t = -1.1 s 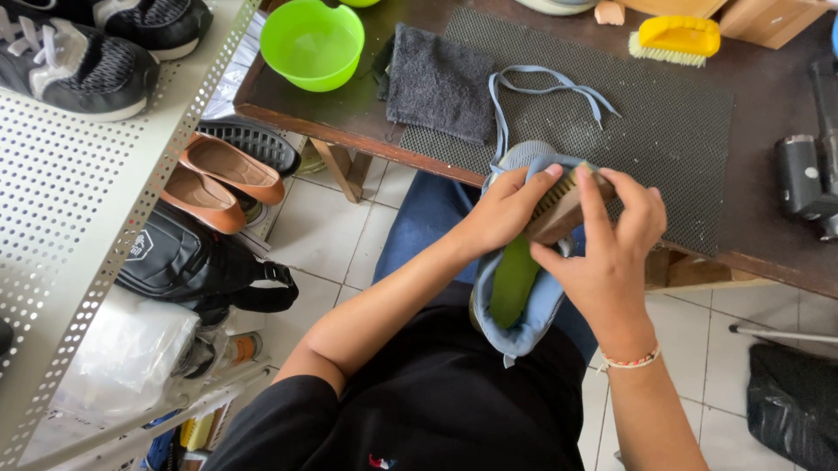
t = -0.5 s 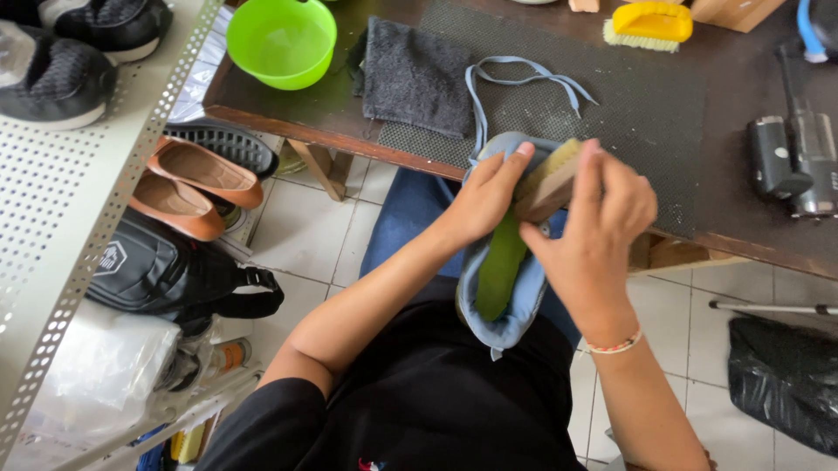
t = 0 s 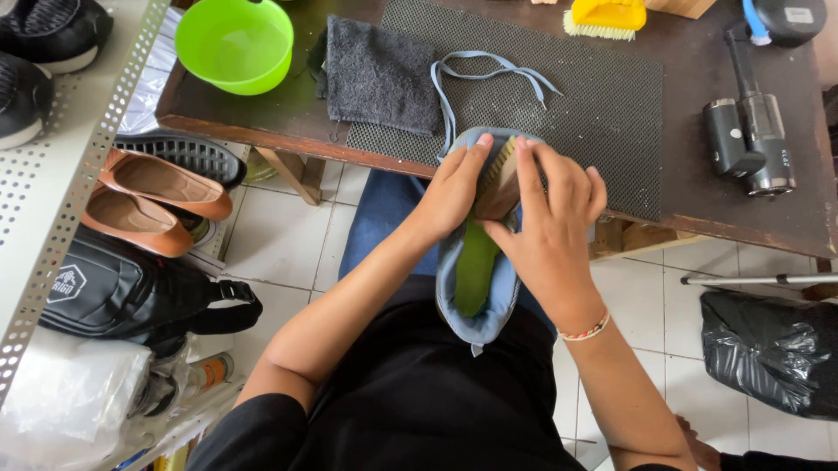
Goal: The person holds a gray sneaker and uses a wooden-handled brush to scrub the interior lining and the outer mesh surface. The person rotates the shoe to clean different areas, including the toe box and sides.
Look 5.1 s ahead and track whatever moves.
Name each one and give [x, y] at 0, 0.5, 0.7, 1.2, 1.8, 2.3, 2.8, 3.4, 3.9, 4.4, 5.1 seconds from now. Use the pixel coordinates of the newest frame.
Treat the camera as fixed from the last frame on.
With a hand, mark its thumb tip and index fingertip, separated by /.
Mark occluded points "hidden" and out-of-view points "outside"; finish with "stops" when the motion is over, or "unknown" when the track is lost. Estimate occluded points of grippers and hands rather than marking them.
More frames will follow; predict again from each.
gray sneaker with blue lining: [478, 242] [481, 238] [481, 238] [481, 236] [480, 237] [477, 236] [478, 231] [480, 236] [482, 239] [484, 232] [488, 227]
wooden-handled brush: [500, 183] [504, 183] [495, 196] [491, 206] [504, 196] [508, 208] [488, 244] [504, 241] [499, 226] [474, 285] [476, 286]
left hand: [497, 137]/[495, 154] [492, 136]/[493, 148] [491, 139]/[493, 148] [489, 148]/[507, 164] [489, 141]/[469, 174] [490, 149]/[474, 182] [488, 150]/[476, 183] [485, 157]/[510, 171] [491, 158]/[514, 176] [486, 155]/[512, 175] [498, 197]/[489, 186]
right hand: [487, 219]/[520, 146] [496, 198]/[515, 149] [498, 207]/[502, 178] [490, 219]/[493, 200] [511, 205]/[519, 188] [515, 221]/[519, 199] [507, 227]/[502, 216] [488, 257]/[512, 221] [554, 192]/[560, 189] [487, 301]/[489, 258] [477, 317]/[477, 266]

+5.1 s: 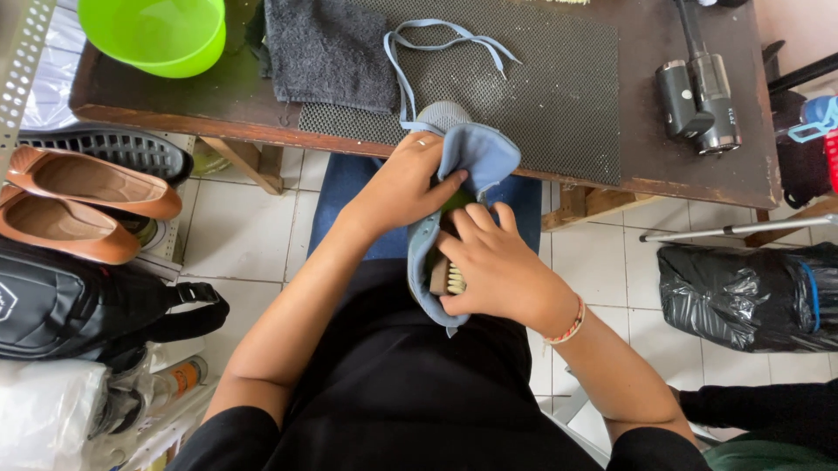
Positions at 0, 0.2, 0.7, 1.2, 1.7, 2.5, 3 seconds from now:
wooden-handled brush: [448, 270] [455, 255] [455, 177] [464, 176] [466, 193] [500, 134] [576, 96]
left hand: [462, 177]/[452, 166] [459, 166]/[448, 170] [438, 133]/[461, 144] [444, 130]/[465, 141] [442, 121]/[426, 157] [437, 135]/[476, 142] [435, 124]/[458, 154]
right hand: [451, 301]/[447, 250] [460, 309]/[434, 227] [443, 206]/[466, 137] [462, 222]/[482, 138] [462, 239]/[470, 151] [457, 173]/[543, 96] [530, 130]/[631, 65]

